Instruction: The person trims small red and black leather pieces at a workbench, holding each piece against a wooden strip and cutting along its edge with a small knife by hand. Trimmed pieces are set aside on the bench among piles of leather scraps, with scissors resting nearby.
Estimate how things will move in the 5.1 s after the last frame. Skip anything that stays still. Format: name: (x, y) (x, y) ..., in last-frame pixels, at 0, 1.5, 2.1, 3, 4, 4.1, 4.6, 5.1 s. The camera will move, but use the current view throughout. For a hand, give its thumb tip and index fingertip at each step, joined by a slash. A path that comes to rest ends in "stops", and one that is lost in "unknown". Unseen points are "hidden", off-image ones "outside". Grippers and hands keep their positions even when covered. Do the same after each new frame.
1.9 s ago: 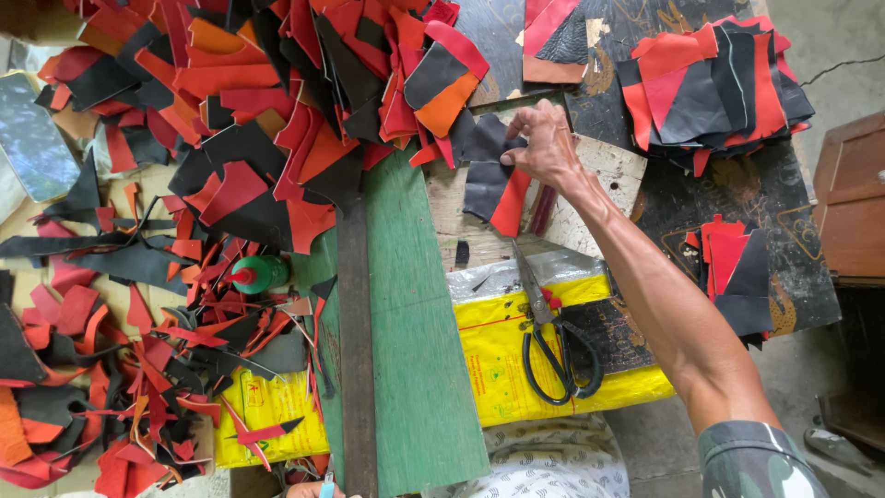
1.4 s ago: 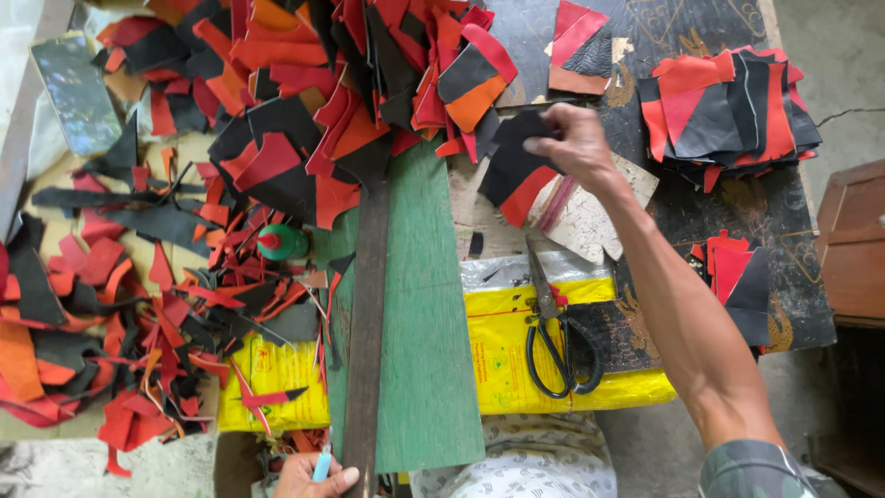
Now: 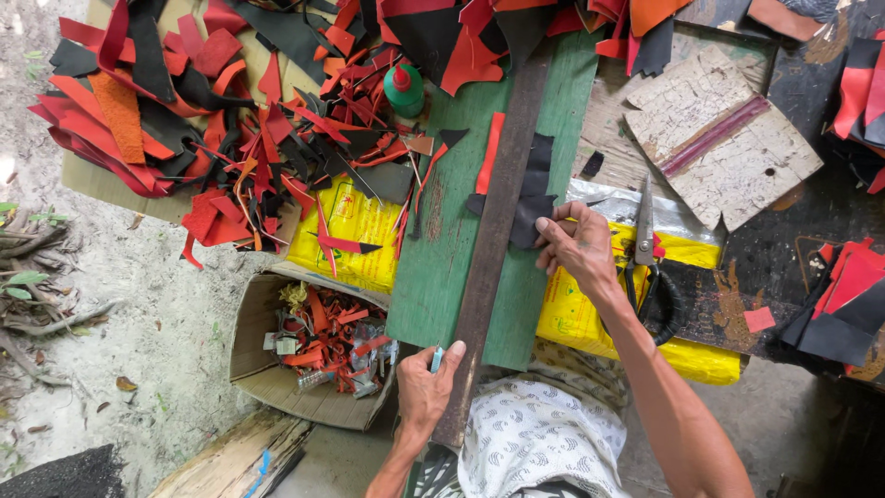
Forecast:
small light blue knife: (437, 360) (429, 358) (432, 360) (434, 361) (411, 294) (438, 236) (493, 155) (495, 152)
left hand: (459, 344)/(440, 380) (457, 348)/(435, 385) (456, 348)/(433, 387) (459, 350)/(433, 386) (413, 279)/(412, 254) (443, 240)/(448, 222) (496, 154)/(498, 149) (497, 151)/(500, 147)
right hand: (541, 218)/(550, 220) (541, 222)/(549, 237) (543, 224)/(552, 239) (501, 205)/(511, 148) (500, 233)/(512, 146) stops

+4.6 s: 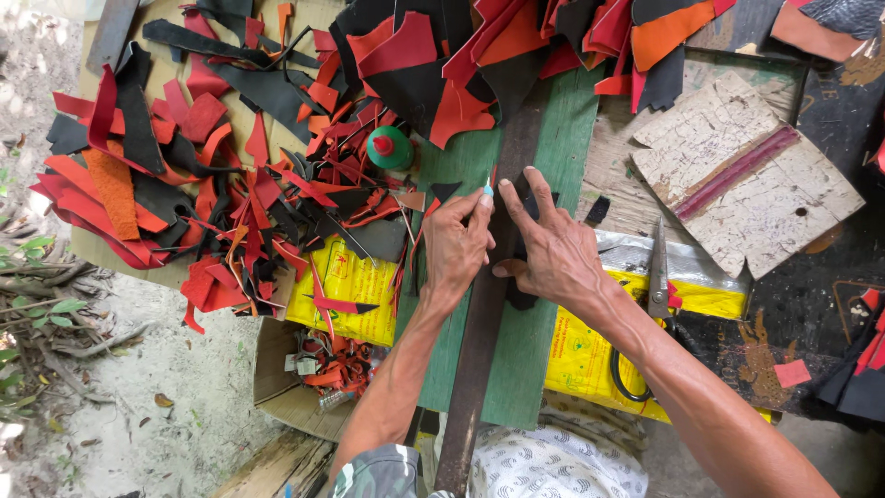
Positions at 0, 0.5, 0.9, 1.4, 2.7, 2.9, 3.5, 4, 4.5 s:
small light blue knife: (487, 196) (489, 193) (490, 193) (488, 202) (468, 310) (467, 310) (488, 199) (490, 195) (488, 206)
left hand: (489, 197)/(493, 188) (490, 194)/(495, 186) (493, 192)/(493, 202) (490, 204)/(488, 206) (468, 314)/(469, 303) (467, 315)/(469, 305) (491, 200)/(496, 192) (493, 194)/(496, 216) (490, 207)/(489, 228)

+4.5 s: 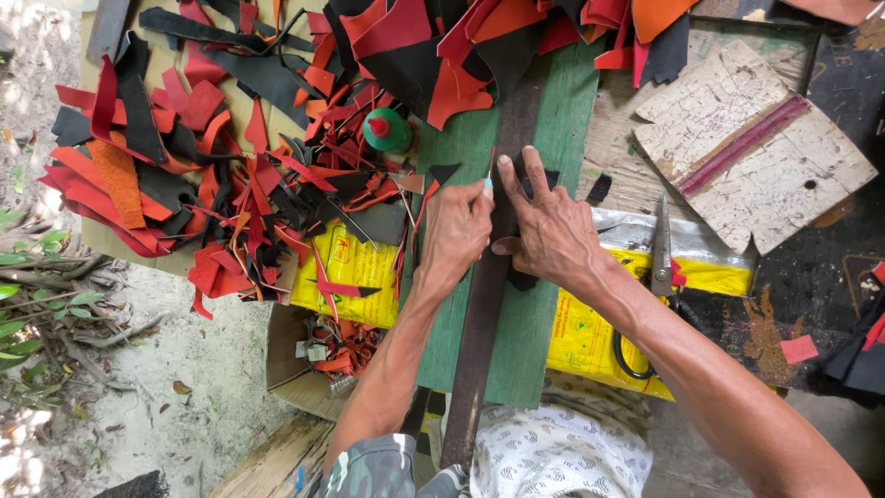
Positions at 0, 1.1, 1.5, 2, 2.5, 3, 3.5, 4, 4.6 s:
small light blue knife: (488, 185) (464, 280) (487, 180) (489, 176) (490, 175) (485, 198) (479, 235) (467, 287) (451, 237)
left hand: (490, 186)/(490, 207) (463, 289)/(469, 284) (491, 184)/(496, 173) (491, 180)/(497, 187) (491, 174)/(486, 190) (487, 196)/(481, 207) (479, 242)/(474, 250) (468, 291)/(470, 282) (463, 231)/(450, 249)

